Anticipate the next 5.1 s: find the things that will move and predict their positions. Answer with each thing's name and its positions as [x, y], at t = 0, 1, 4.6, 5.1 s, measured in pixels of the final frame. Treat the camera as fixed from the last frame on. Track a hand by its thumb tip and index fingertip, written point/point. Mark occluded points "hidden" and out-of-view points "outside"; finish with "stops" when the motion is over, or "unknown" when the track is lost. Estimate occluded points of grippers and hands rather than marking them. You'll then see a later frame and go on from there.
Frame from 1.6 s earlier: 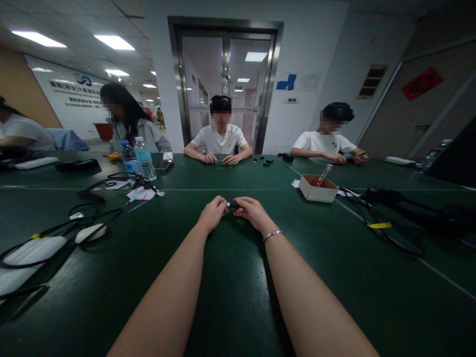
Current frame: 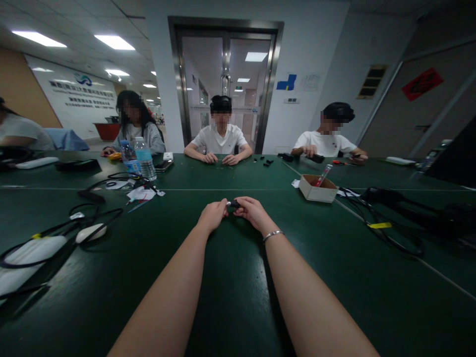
left hand: [226, 198]/[226, 215] [226, 200]/[226, 208] [233, 212]/[235, 209] [234, 212]/[235, 209]

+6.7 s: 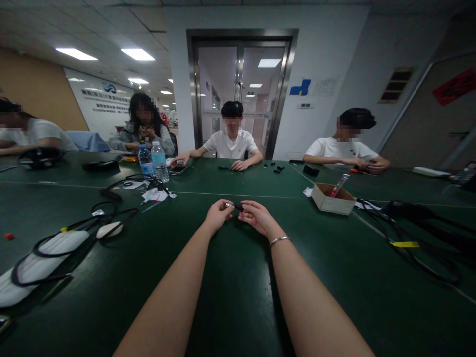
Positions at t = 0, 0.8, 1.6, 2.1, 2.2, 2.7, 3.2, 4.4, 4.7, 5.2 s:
left hand: [236, 206]/[233, 205] [234, 203]/[231, 204] [231, 205]/[230, 208] [231, 203]/[229, 212] [231, 202]/[229, 212] [229, 200]/[228, 214] [227, 200]/[226, 214] [229, 202]/[230, 202] stops

